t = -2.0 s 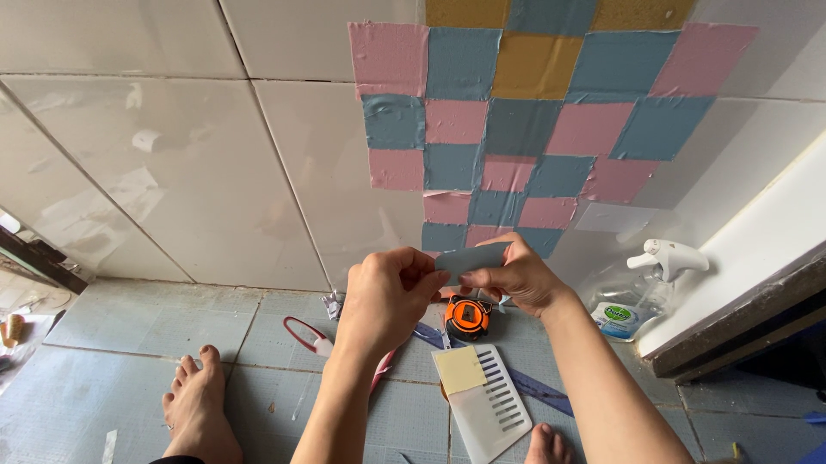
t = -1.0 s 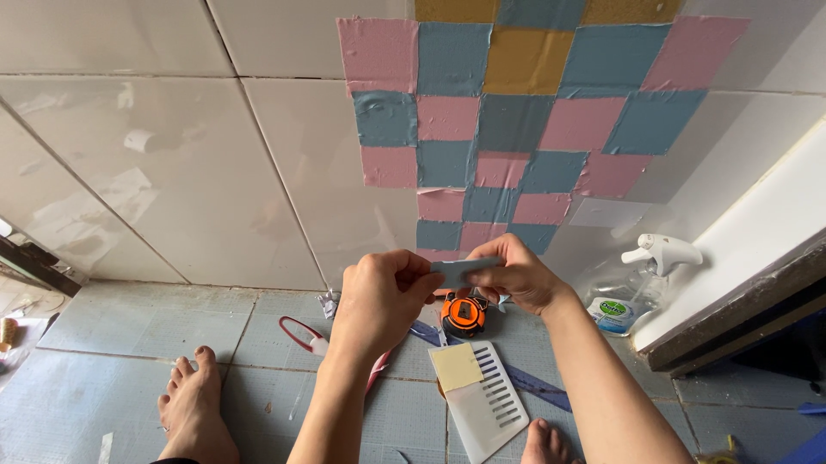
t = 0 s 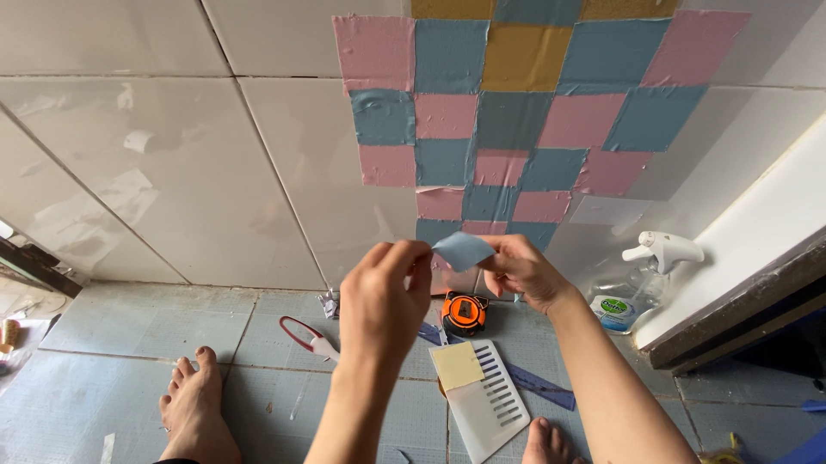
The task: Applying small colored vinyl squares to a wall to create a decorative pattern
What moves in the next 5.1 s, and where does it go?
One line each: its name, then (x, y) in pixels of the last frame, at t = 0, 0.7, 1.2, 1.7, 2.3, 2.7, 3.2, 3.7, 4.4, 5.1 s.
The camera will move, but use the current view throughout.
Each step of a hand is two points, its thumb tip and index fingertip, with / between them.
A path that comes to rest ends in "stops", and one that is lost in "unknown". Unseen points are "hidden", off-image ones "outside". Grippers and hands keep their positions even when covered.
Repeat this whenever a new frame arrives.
blue vinyl square: (462, 250) (480, 235) (462, 238) (466, 251) (462, 255) (460, 262) (460, 267) (465, 280) (463, 272) (477, 304)
left hand: (421, 262)/(427, 257) (472, 278)/(478, 263) (437, 253)/(423, 229) (463, 288)/(437, 237) (448, 290)/(433, 249) (459, 292)/(454, 253) (469, 299)/(452, 283) (473, 316)/(469, 302) (477, 311)/(467, 285) (474, 321)/(471, 302)
right hand: (474, 261)/(467, 264) (470, 248)/(491, 270) (474, 261)/(477, 269) (470, 284)/(485, 282) (472, 290)/(486, 284) (472, 295)/(477, 284) (473, 299)/(481, 292) (470, 312)/(480, 303) (477, 306)/(490, 299) (479, 317)/(493, 307)

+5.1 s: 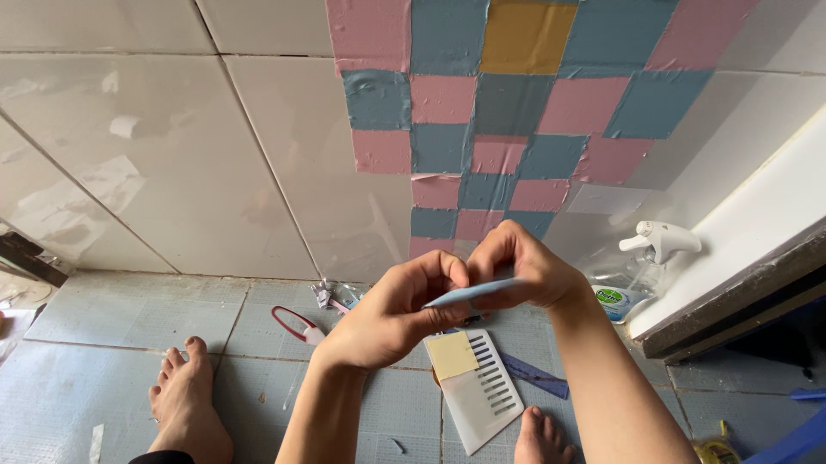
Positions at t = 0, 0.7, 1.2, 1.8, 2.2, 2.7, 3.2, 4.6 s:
blue vinyl square: (472, 293) (457, 270) (458, 270) (456, 268) (456, 263) (461, 258) (456, 264) (448, 258)
left hand: (470, 310)/(467, 290) (458, 313)/(454, 274) (446, 312)/(449, 276) (455, 310)/(444, 284) (454, 298)/(428, 283) (455, 292)/(430, 297) (451, 301)/(432, 295) (445, 291)/(419, 282)
right hand: (475, 307)/(489, 297) (478, 303)/(506, 293) (476, 303)/(504, 294) (474, 302)/(496, 295) (469, 294)/(483, 290) (477, 291)/(491, 286) (470, 299)/(483, 291) (460, 292)/(472, 283)

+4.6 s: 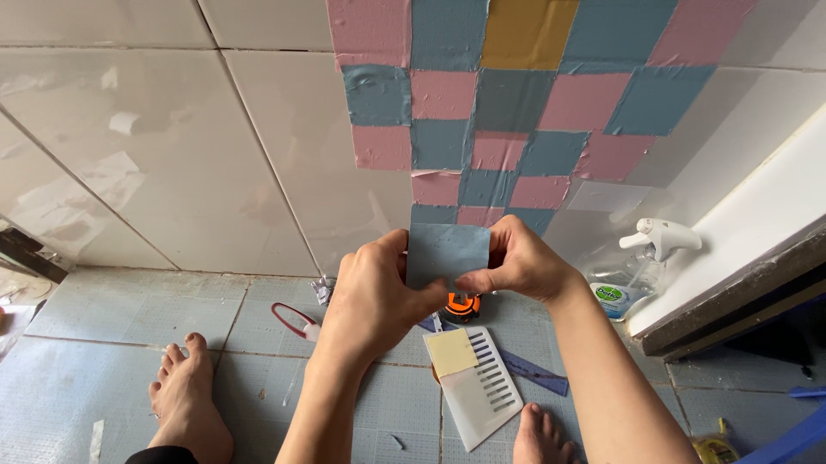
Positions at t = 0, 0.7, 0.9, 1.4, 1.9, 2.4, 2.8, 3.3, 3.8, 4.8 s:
left hand: (444, 289)/(418, 279) (445, 277)/(421, 287) (450, 287)/(427, 288) (448, 284)/(426, 286) (457, 288)/(430, 291) (439, 293)/(425, 288) (436, 294)/(418, 297) (442, 292)/(427, 288) (437, 296)/(427, 288) (429, 294)/(420, 294)

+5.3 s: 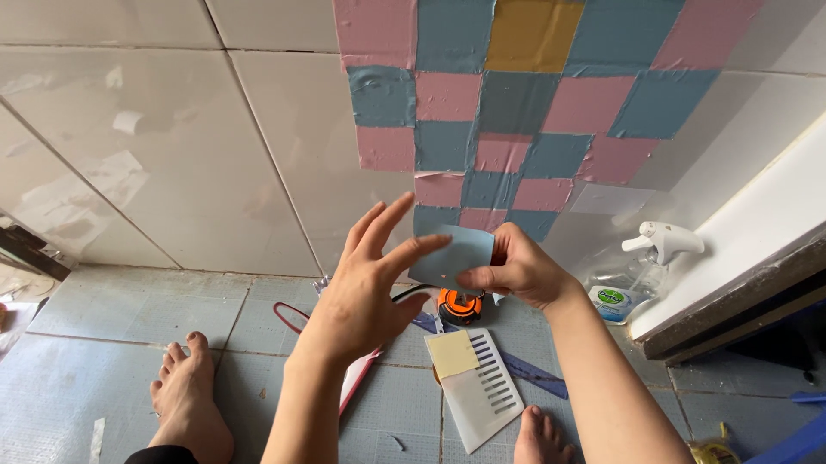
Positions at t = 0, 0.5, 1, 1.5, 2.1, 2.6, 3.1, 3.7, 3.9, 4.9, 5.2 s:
blue vinyl square: (452, 255) (411, 231) (395, 200) (391, 194) (389, 191) stops
left hand: (420, 302)/(442, 247) (390, 223)/(389, 216) (380, 190)/(376, 188) (374, 183)/(368, 186) (375, 176)/(360, 185) (380, 177)/(347, 186) (381, 173)/(342, 186) (391, 172)/(345, 184) (393, 173)/(345, 183) (372, 176)/(337, 192) (367, 194)/(334, 201)
right hand: (468, 282)/(469, 278) (415, 230)/(426, 214) (415, 189)/(418, 195) (406, 178)/(412, 187) (406, 178)/(414, 183) (414, 179)/(431, 204) (415, 180)/(428, 210) (413, 188)/(430, 226) (409, 190)/(429, 229) (405, 179)/(422, 211) (415, 196)/(427, 221)

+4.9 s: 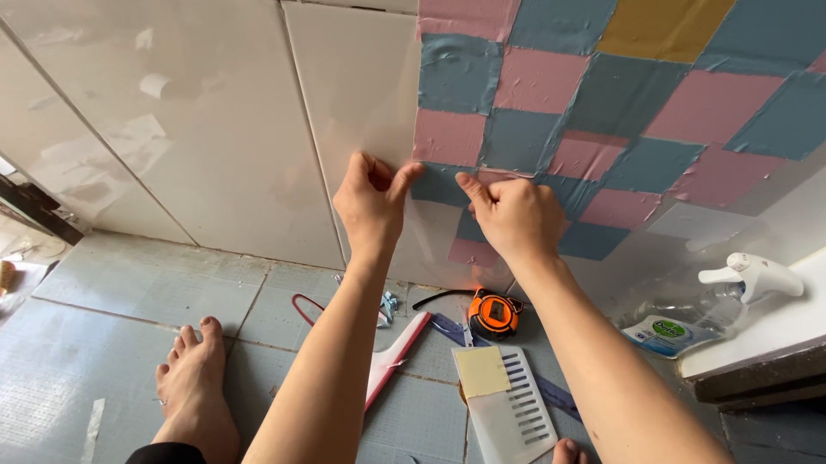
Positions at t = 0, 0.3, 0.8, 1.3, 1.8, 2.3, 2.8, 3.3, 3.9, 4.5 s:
white plastic scraper with yellow pad: (503, 407) (503, 407) (503, 407) (503, 407) (503, 407) (503, 407) (507, 411) (487, 320) (451, 232) (498, 226)
left hand: (428, 167)/(386, 180) (417, 185)/(382, 189) (420, 188)/(391, 184) (421, 184)/(391, 177) (416, 211)/(395, 201) (483, 434)/(484, 371) (486, 428)/(469, 347) (457, 307)/(456, 292) (400, 227)/(383, 213) (429, 201)/(415, 198)
right hand: (465, 173)/(477, 210) (471, 194)/(480, 222) (478, 204)/(490, 230) (470, 194)/(490, 229) (466, 198)/(488, 230) (469, 199)/(505, 226) (469, 207)/(505, 231) (468, 226)/(487, 240) (462, 264)/(472, 270) (496, 243)/(520, 270)

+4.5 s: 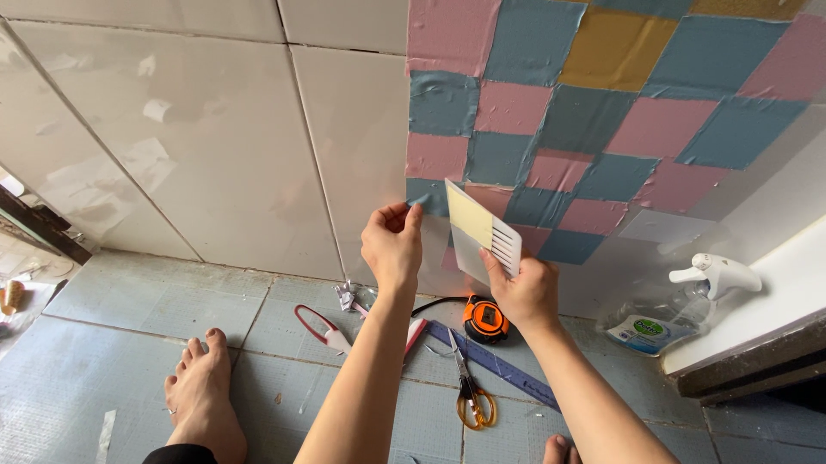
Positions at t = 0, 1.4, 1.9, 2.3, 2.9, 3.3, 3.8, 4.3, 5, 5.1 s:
white plastic scraper with yellow pad: (481, 233) (464, 218) (464, 222) (466, 222) (472, 219) (473, 220) (450, 223) (433, 234) (428, 241) (428, 244)
left hand: (418, 211)/(405, 209) (413, 220)/(403, 211) (409, 212)/(406, 211) (408, 214)/(405, 217) (408, 213)/(393, 213) (413, 210)/(407, 208) (406, 213)/(400, 214) (404, 217)/(396, 213) (404, 232)/(402, 233) (424, 236)/(403, 231)
right hand: (481, 249)/(505, 275) (467, 235)/(483, 241) (468, 237)/(486, 251) (471, 237)/(489, 251) (476, 235)/(496, 250) (476, 236)/(497, 257) (462, 238)/(475, 255) (451, 246)/(463, 253) (441, 259)/(452, 263) (441, 267)/(451, 269)

